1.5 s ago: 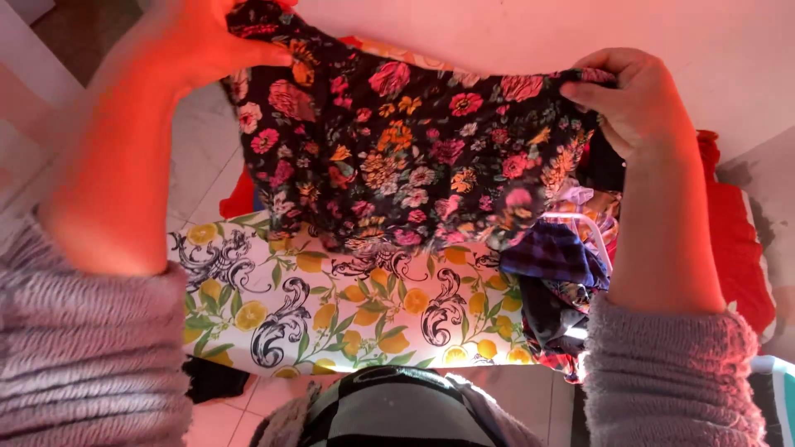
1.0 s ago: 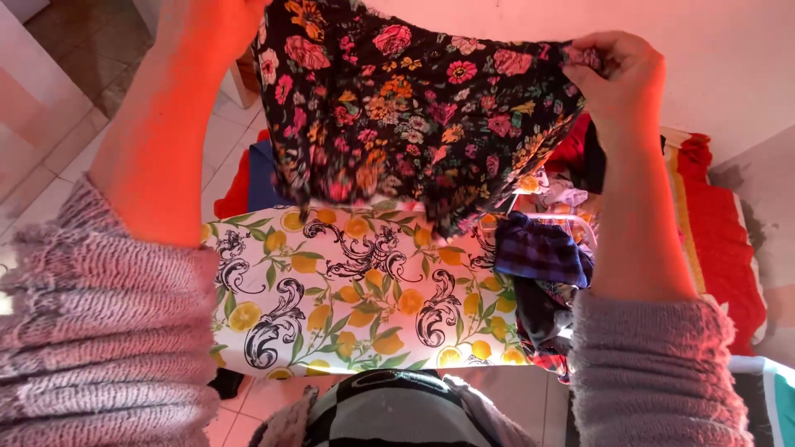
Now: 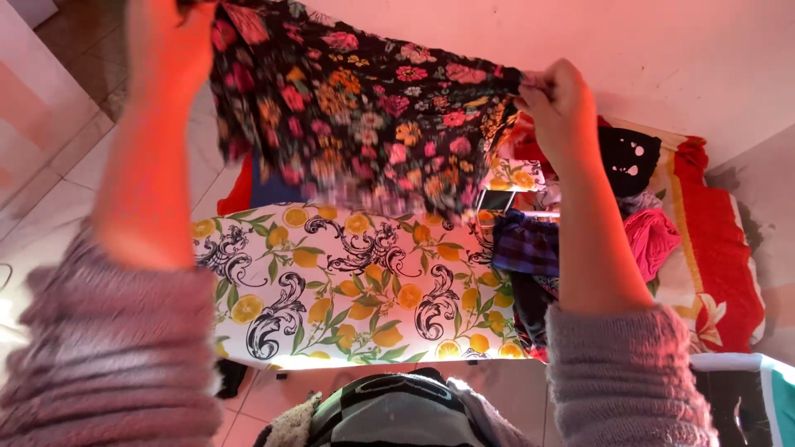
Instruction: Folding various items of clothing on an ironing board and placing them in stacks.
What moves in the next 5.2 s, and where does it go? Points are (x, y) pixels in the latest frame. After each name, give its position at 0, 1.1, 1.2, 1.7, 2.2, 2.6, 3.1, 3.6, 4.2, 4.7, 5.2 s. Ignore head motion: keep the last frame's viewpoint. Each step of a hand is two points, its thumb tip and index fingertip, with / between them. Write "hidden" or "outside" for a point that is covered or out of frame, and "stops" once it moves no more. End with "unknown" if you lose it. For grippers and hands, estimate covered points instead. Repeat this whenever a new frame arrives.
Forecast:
black floral shorts: (360, 114) (286, 275) (293, 274) (290, 270) (320, 260) (294, 249) (301, 257) (299, 255) (297, 258) (291, 258) (351, 279)
left hand: (209, 9)/outside (307, 362)/(316, 343) (301, 366)/(309, 346) (297, 372)/(301, 353) (322, 387)/(319, 372) (274, 345)/(269, 346) (314, 365)/(298, 334) (310, 372)/(304, 336) (299, 368)/(297, 332) (288, 361)/(286, 336) (298, 383)/(300, 370)
right hand: (526, 87)/(536, 89) (398, 270)/(389, 269) (431, 244)/(431, 256) (427, 214)/(429, 209) (492, 199)/(493, 197) (381, 131)/(378, 128) (397, 217)/(407, 209) (409, 168)/(416, 170) (389, 266)/(363, 236) (397, 238)/(373, 211) (469, 282)/(463, 270)

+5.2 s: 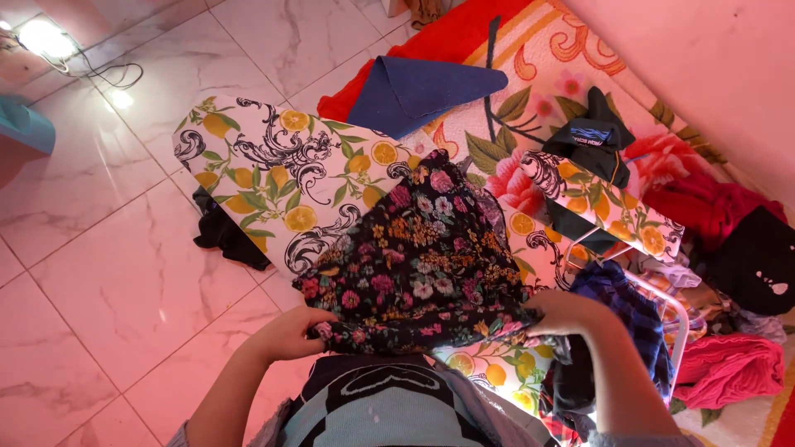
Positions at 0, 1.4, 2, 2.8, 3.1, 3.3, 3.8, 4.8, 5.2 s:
black floral shorts: (416, 267) (378, 248) (403, 249) (406, 244) (425, 252) (432, 266) (438, 362) outside outside
left hand: (329, 339)/(334, 328) (297, 293)/(296, 289) (337, 282)/(349, 269) (386, 324)/(428, 278) (386, 308)/(418, 273) (394, 300)/(411, 287) (519, 363)/(540, 346) outside outside
right hand: (528, 329)/(526, 313) (442, 205)/(460, 178) (380, 327)/(375, 277) (440, 318)/(447, 308) (404, 333)/(437, 296) (396, 332)/(429, 293) (480, 388)/(482, 368) outside outside

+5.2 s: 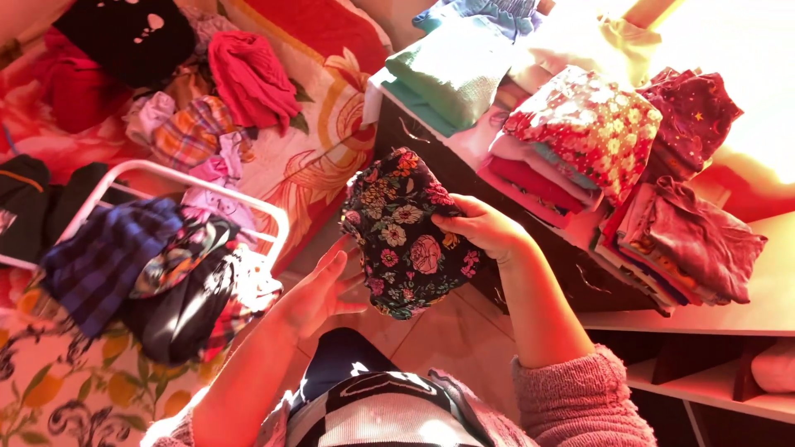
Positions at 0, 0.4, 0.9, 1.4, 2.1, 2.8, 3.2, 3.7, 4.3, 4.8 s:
black floral shorts: (410, 233) (440, 113) (466, 52) (457, 77) (439, 57) stops
blue plaid shorts: (109, 258) (109, 258) (109, 258) (109, 258) (109, 258) (109, 258) (109, 258) (123, 213) (244, 189) (243, 204)
black sports shorts: (180, 310) (180, 310) (180, 310) (180, 310) (180, 310) (180, 310) (180, 310) (180, 310) (180, 310) (191, 280)
left hand: (337, 255)/(350, 236) (339, 153)/(355, 154) (332, 118)/(344, 124) (322, 127)/(336, 135) (281, 176)/(295, 176) (154, 270)/(160, 265) (122, 291)/(107, 273) (26, 219)/(15, 202) (98, 292)/(121, 302) (141, 275)/(148, 270)
right hand: (434, 219)/(422, 207) (482, 78)/(472, 68) (455, 77)/(454, 58) (447, 54)/(478, 29) (366, 70)/(379, 37) (225, 203)/(218, 181) (147, 244)/(139, 223) (83, 224)/(52, 175) (213, 164)/(217, 165) (209, 172)/(209, 175)

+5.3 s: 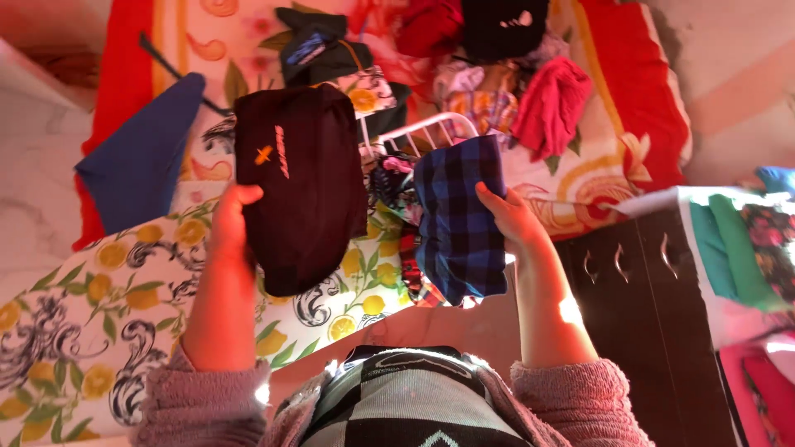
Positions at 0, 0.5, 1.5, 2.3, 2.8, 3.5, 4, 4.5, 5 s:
blue plaid shorts: (460, 221) (461, 194) (177, 286) (152, 302) stops
black sports shorts: (301, 186) (329, 237) (323, 279) (332, 279) (268, 286) (284, 257) (298, 264) (308, 272) (277, 279)
left hand: (253, 190)/(274, 165) (347, 290)/(349, 271) (122, 303)/(102, 288) (302, 255)/(281, 237) (277, 250)/(268, 214) (286, 324)/(288, 307) (342, 357)/(334, 303) (358, 337)/(356, 318) (335, 344)/(320, 330)
right hand: (481, 185)/(469, 181) (494, 162)/(481, 153) (244, 252)/(220, 234) (348, 215)/(356, 189) (324, 229)/(320, 202) (366, 299)/(342, 299) (370, 261)/(364, 249) (361, 196)/(373, 184) (358, 307)/(318, 260)

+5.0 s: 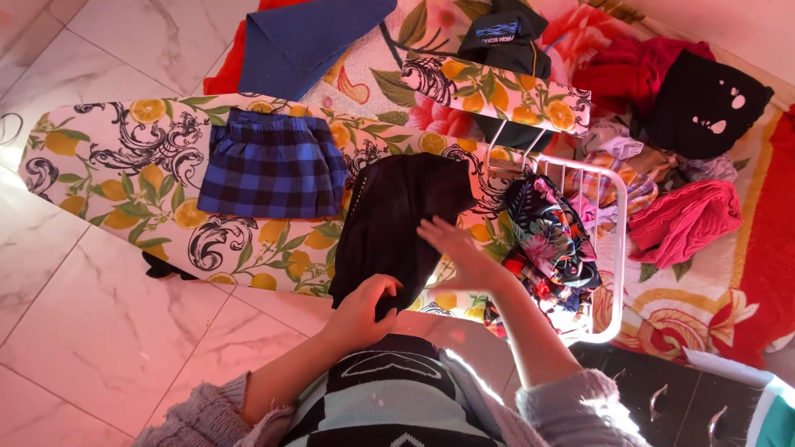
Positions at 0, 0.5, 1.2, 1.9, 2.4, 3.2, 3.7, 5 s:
blue plaid shorts: (273, 165) (273, 165) (273, 165) (273, 165) (273, 165) (258, 129) (308, 234) outside
black sports shorts: (397, 226) (405, 237) (408, 221) (399, 213) (372, 202) (259, 181) (314, 184) outside
left hand: (394, 311)/(390, 291) (363, 333)/(382, 275) (362, 240)/(364, 217) (367, 228)/(330, 195) (337, 218)/(336, 207) (224, 179)/(198, 179) (274, 171)/(282, 174) outside
right hand: (427, 292)/(419, 227) (430, 284)/(411, 246) (452, 247)/(446, 251) (436, 221)/(449, 219) (414, 203)/(413, 185) (306, 179)/(338, 163) (365, 179)/(360, 168) outside

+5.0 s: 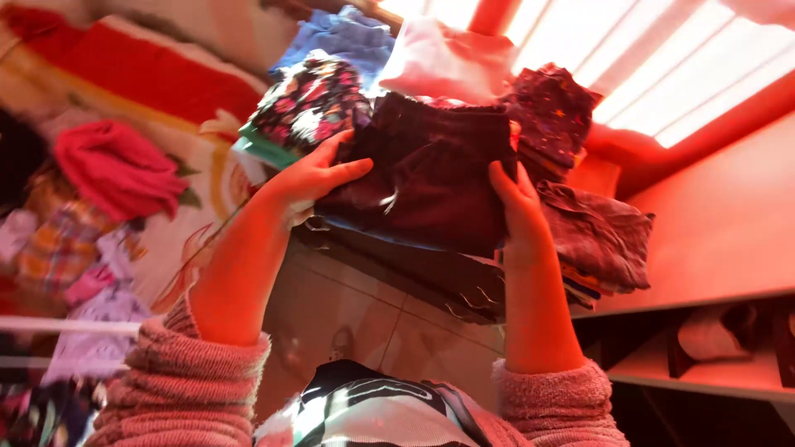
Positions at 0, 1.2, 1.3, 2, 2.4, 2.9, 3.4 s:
black sports shorts: (422, 171) (565, 113) (568, 117) (558, 101) (568, 65) hidden hidden
left hand: (366, 165)/(354, 133) (520, 127)/(522, 104) (514, 128)/(514, 104) (511, 94)/(499, 58) (384, 128)/(376, 105) (113, 340)/(113, 325) outside
right hand: (495, 165)/(487, 143) (586, 105)/(625, 80) (549, 114)/(578, 83) (530, 101)/(556, 69) (462, 81)/(470, 58) (199, 276)/(176, 255) (72, 386)/(60, 365)

